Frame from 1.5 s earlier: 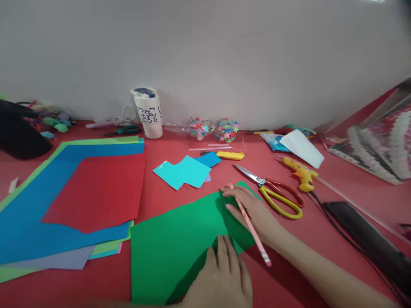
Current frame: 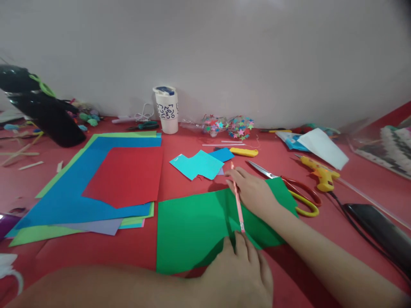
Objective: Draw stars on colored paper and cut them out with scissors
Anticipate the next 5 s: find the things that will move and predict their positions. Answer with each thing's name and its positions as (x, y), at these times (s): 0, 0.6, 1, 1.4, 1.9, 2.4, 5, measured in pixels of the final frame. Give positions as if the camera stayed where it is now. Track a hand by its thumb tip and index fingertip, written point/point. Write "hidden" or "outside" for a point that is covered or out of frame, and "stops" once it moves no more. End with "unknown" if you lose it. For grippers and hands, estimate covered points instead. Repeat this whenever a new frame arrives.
pink pencil: (238, 199) (271, 195) (251, 186) (251, 198) (254, 196) (260, 212) (255, 203)
green paper sheet: (223, 223) (265, 211) (269, 209) (266, 207) (268, 210) (267, 210) hidden
left hand: (264, 272)/(260, 249) (250, 253)/(243, 235) (239, 249)/(231, 229) (239, 251)/(233, 236) (232, 244)/(226, 234) (232, 243)/(224, 230) unknown
right hand: (230, 179)/(225, 178) (233, 180)/(228, 187) (226, 192)/(222, 198) (219, 204)/(221, 205) (219, 202)/(221, 205) (222, 211)/(219, 212) (221, 209)/(222, 213)

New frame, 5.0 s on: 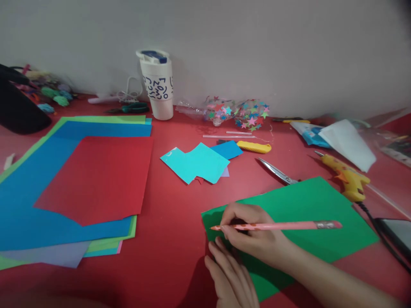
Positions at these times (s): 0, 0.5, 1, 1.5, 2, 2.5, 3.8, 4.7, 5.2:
pink pencil: (275, 226) (276, 227) (275, 225) (280, 229) (286, 229) (286, 230) (284, 236) (287, 241) (284, 247)
right hand: (225, 226)/(227, 234) (223, 219)/(225, 229) (222, 214)/(226, 224) (224, 216)/(229, 227) (230, 222)/(237, 231) (228, 224)/(236, 232) (225, 219)/(232, 230) (226, 224)/(233, 234) (223, 231)/(228, 240)

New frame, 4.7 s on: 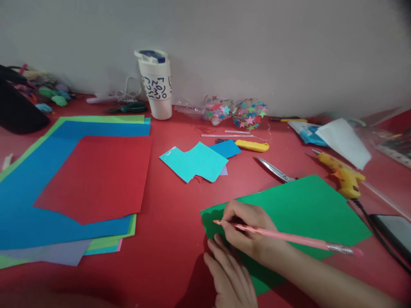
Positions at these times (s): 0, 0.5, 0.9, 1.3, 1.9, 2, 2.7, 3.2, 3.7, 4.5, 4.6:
pink pencil: (284, 237) (281, 242) (279, 237) (288, 223) (280, 218) (276, 206) (284, 239) (285, 240) (285, 240) (299, 247) (300, 248)
green paper sheet: (286, 228) (286, 228) (286, 228) (286, 227) (283, 222) (279, 220) stops
left hand: (238, 272)/(225, 248) (241, 273)/(227, 253) (238, 271)/(226, 251) (237, 269)/(225, 252) (231, 272)/(224, 246) (232, 269)/(224, 246) (236, 275)/(227, 262) unknown
right hand: (225, 221)/(231, 231) (222, 229)/(227, 236) (220, 224)/(226, 232) (232, 217)/(233, 218) (226, 216)/(231, 220) (226, 206)/(231, 212) (231, 236)/(232, 244) (228, 232)/(231, 240) (226, 224)/(230, 234) (234, 234)/(239, 241) (234, 234)/(239, 241)

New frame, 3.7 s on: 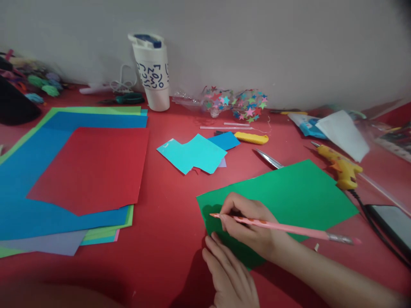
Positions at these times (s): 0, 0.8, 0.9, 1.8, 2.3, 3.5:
pink pencil: (282, 228) (295, 235) (296, 235) (283, 241) (287, 243) (296, 254)
right hand: (224, 214)/(227, 224) (231, 224)/(236, 230) (232, 224)/(236, 230) (224, 226)/(224, 232) (223, 224)/(227, 231) (229, 230)/(229, 239)

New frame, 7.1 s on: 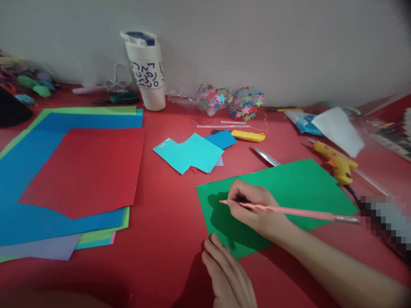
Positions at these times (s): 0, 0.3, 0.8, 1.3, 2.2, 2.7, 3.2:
pink pencil: (288, 210) (284, 211) (289, 204) (285, 207) (286, 214) (290, 212) (290, 219)

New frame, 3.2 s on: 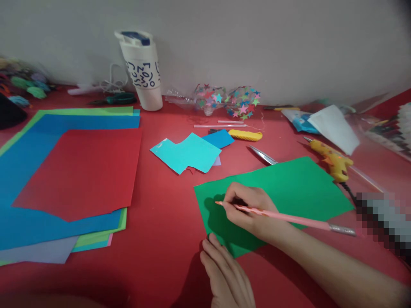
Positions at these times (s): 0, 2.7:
right hand: (226, 202)/(232, 210) (227, 222)/(227, 228)

